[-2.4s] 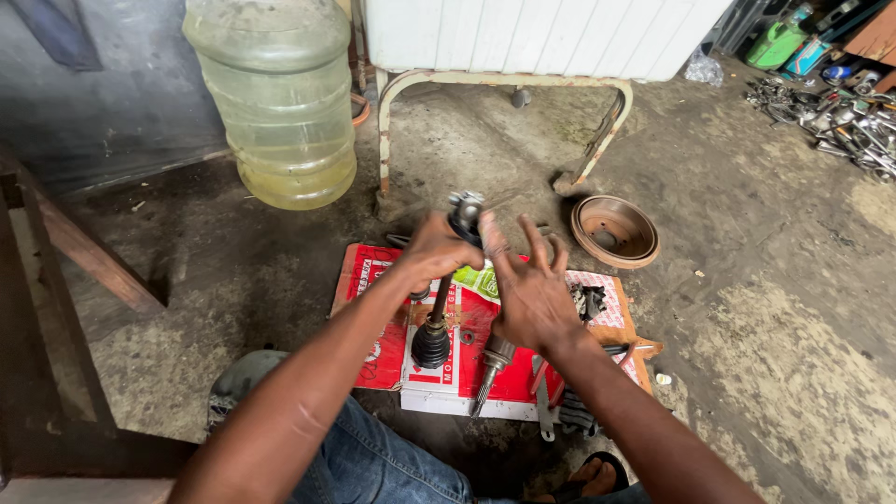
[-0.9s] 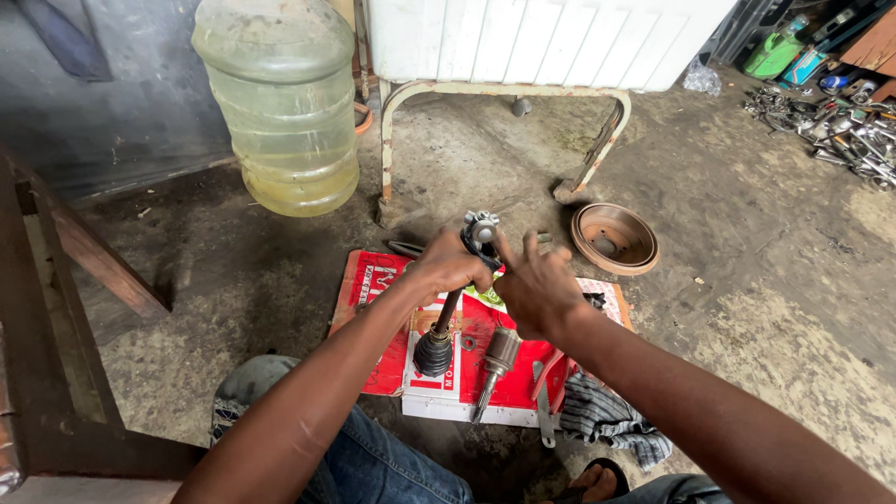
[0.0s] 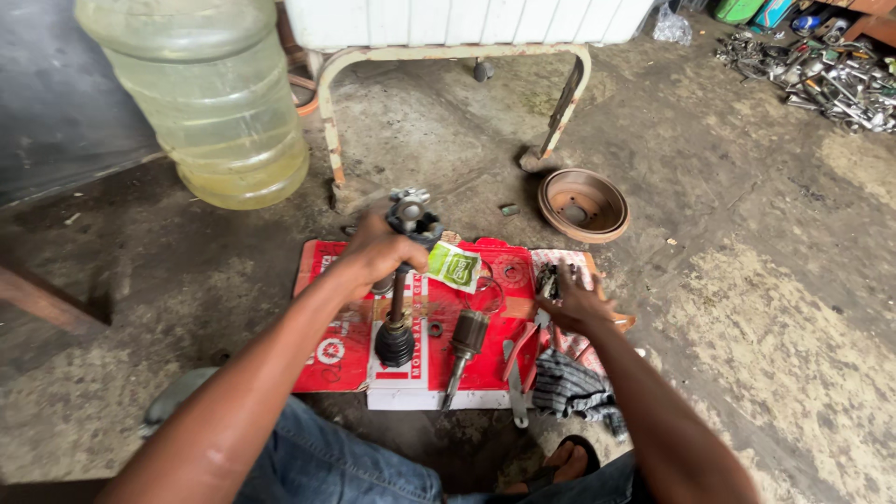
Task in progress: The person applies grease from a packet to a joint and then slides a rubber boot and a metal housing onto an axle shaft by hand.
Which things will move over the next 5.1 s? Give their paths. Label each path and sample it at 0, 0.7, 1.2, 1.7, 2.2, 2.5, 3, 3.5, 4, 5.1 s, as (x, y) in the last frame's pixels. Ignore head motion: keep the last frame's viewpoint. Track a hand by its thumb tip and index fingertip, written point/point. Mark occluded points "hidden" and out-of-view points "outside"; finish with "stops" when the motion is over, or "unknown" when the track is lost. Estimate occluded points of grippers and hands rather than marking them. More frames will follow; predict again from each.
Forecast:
axle shaft with black rubber boots: (399, 290) (392, 282) (393, 286) (392, 287) (394, 287) (392, 291) (395, 293) (397, 294) (387, 304) (354, 302)
left hand: (422, 264)/(422, 244) (409, 267)/(406, 246) (407, 267)/(404, 246) (407, 265)/(408, 242) (407, 272)/(402, 251) (408, 274)/(401, 251) (412, 280)/(410, 257) (415, 283)/(414, 256) (399, 290)/(400, 265) (351, 287)/(353, 262)
right hand: (536, 300)/(563, 260) (543, 288)/(546, 294) (548, 294)/(547, 289) (542, 297)/(540, 288) (542, 307)/(545, 284) (573, 271)/(569, 270) (545, 282)/(550, 270) (545, 294)/(568, 275) (564, 322)/(550, 277) (369, 268)/(376, 246)

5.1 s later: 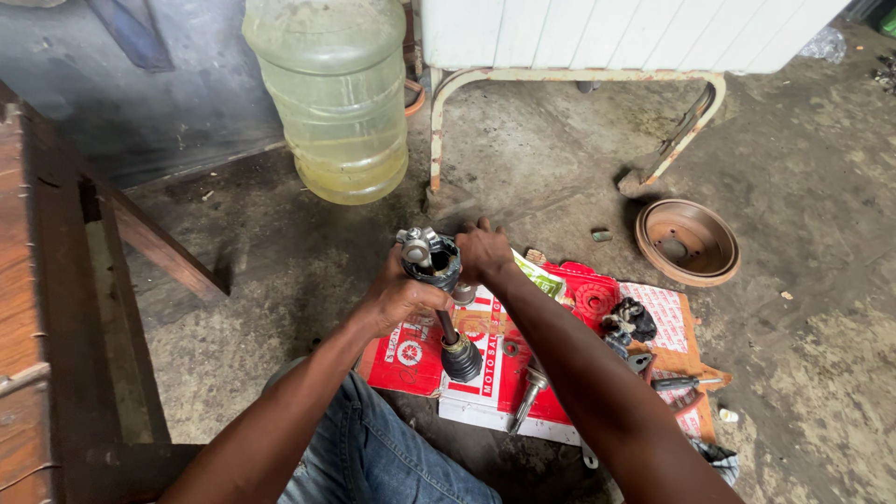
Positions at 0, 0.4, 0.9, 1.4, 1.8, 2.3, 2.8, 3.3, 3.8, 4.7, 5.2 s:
left hand: (443, 302)/(448, 277) (447, 306)/(450, 286) (447, 305)/(448, 286) (436, 299)/(442, 271) (434, 297)/(438, 276) (448, 301)/(459, 271) (454, 305)/(461, 277) (461, 309)/(463, 281) (456, 311)/(459, 283) (468, 313)/(471, 288) (470, 316)/(473, 290)
right hand: (453, 275)/(463, 253) (453, 276)/(462, 252) (455, 271)/(463, 257) (417, 284)/(418, 261) (401, 287)/(391, 251) (466, 304)/(467, 245) (472, 313)/(474, 257) (478, 277)/(489, 266) (474, 280)/(487, 246) (491, 249)/(489, 216) (543, 235)/(546, 204)

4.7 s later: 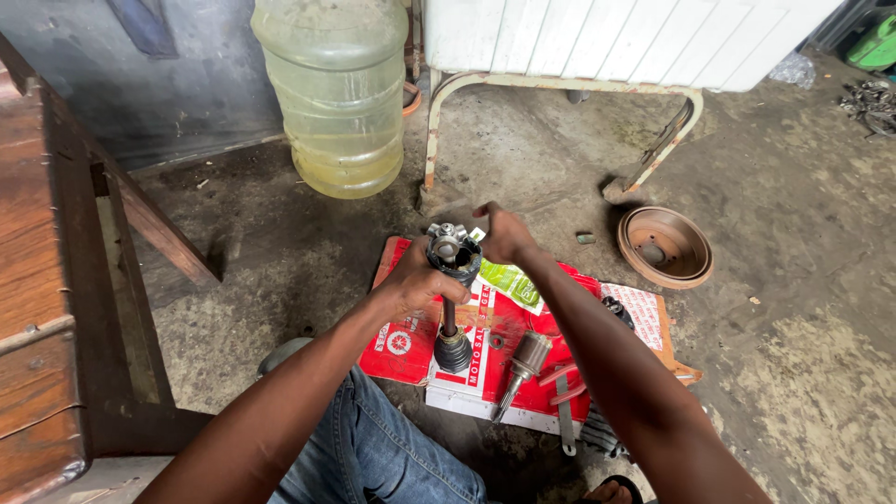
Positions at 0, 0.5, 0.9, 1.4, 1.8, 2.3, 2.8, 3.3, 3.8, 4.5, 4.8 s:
axle shaft with black rubber boots: (449, 308) (451, 309) (452, 308) (458, 314) (460, 316) (465, 320) (468, 314) (466, 307) (467, 305) (474, 310) (476, 313)
small metal roller ring: hidden (517, 222) (514, 220) (488, 234) (491, 240) (502, 248) (502, 245) (488, 230) (492, 229) (512, 236) (518, 237)
left hand: (465, 297)/(468, 273) (467, 299)/(470, 275) (471, 294)/(475, 266) (479, 306)/(487, 272) (480, 310)/(484, 282) (487, 317)/(492, 290) (487, 311)/(495, 284) (488, 299)/(494, 268) (501, 294)/(498, 248) (520, 300)/(513, 254) (526, 304)/(513, 257)
right hand: (484, 243)/(482, 212) (534, 228)/(538, 201) (519, 226)/(523, 187) (500, 233)/(501, 200) (503, 256)/(492, 229) (508, 264)/(503, 235) (507, 259)/(496, 231) (522, 304)/(521, 285) (500, 346)/(498, 335) (500, 353)/(497, 335) (558, 249)/(555, 239)

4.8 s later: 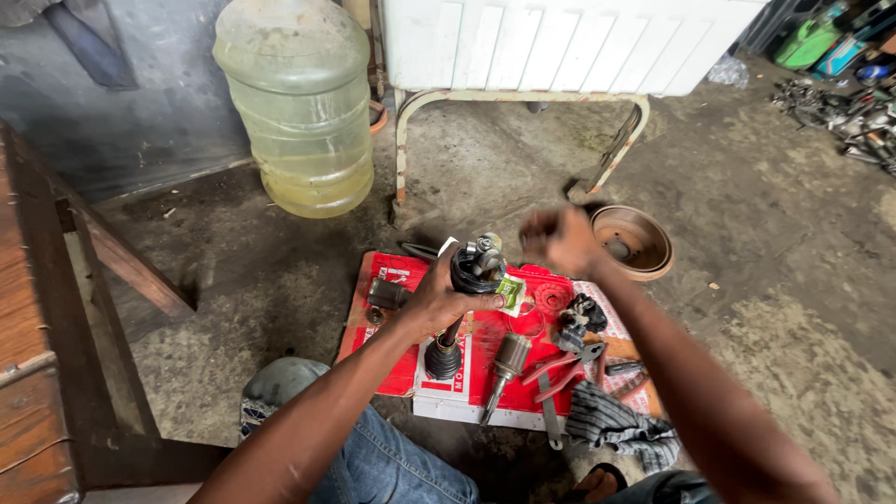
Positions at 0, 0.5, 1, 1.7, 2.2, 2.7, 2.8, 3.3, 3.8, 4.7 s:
small metal roller ring: (490, 242) hidden hidden hidden hidden hidden hidden hidden (470, 235) (445, 237)
small metal roller ring: hidden hidden hidden hidden hidden hidden hidden hidden (472, 253) (446, 259)
left hand: (503, 304)/(486, 261) (508, 305)/(498, 257) (506, 304)/(492, 254) (504, 303)/(494, 257) (504, 309)/(500, 261) (505, 294)/(476, 247) (503, 305)/(488, 255) (496, 302)/(482, 244) (486, 293)/(473, 252) (459, 297)/(455, 252)
right hand: (528, 251)/(524, 242) (494, 253)/(484, 252) (487, 258)/(491, 251) (465, 264)/(475, 256) (482, 265)/(481, 261) (482, 274)/(485, 266) (480, 271)/(477, 257) (483, 278)/(468, 268) (566, 308)/(577, 294) (455, 280)/(455, 271)

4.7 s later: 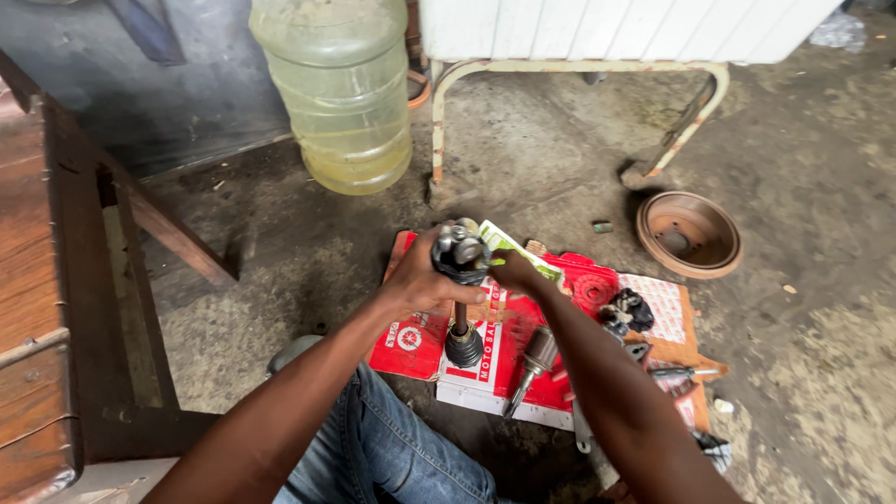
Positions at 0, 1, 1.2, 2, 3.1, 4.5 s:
axle shaft with black rubber boots: (461, 304) (464, 304) (472, 314) (474, 322) (477, 319) (485, 323)
cylindrical metal joint housing: hidden (515, 260) (541, 254) (550, 311) (554, 322) (572, 247)
small metal roller ring: (469, 227) (489, 242) (488, 248) hidden hidden hidden
small metal roller ring: (469, 251) (485, 266) (495, 265) (501, 262) (506, 256) (535, 275)
left hand: (480, 294)/(479, 243) (500, 309)/(491, 256) (504, 307)/(499, 260) (490, 240)/(503, 233) (501, 232)/(507, 243) (529, 323)/(533, 267)
right hand: (487, 269)/(489, 258) (510, 258)/(506, 260) (537, 261)/(533, 263) (547, 306)/(543, 302) (555, 313)/(551, 307) (642, 230)/(625, 190)

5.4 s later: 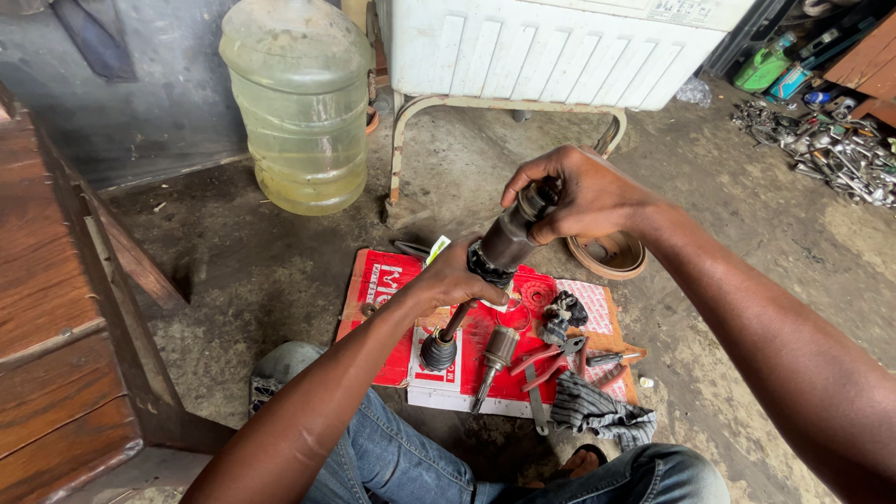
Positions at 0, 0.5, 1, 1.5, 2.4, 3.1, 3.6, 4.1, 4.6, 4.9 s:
cylindrical metal joint housing: (515, 228) (509, 231) (517, 251) (511, 252) (520, 230) (534, 231) (527, 238) (522, 237) (517, 228) (516, 233)
left hand: (501, 302)/(497, 257) (504, 301)/(497, 271) (502, 313)/(495, 287) (508, 307)/(508, 274) (526, 273)/(491, 242) (520, 295)/(524, 260) (521, 294)/(520, 272) (534, 278)/(512, 239) (509, 294)/(513, 267) (525, 279)/(512, 240)
right hand: (538, 239)/(505, 206) (516, 233)/(492, 195) (504, 234)/(518, 223) (503, 218)/(515, 219) (510, 223)/(522, 186) (519, 209)/(557, 177) (514, 211)/(528, 202) (502, 211)/(524, 199) (489, 204)/(512, 192) (497, 208)/(515, 196)

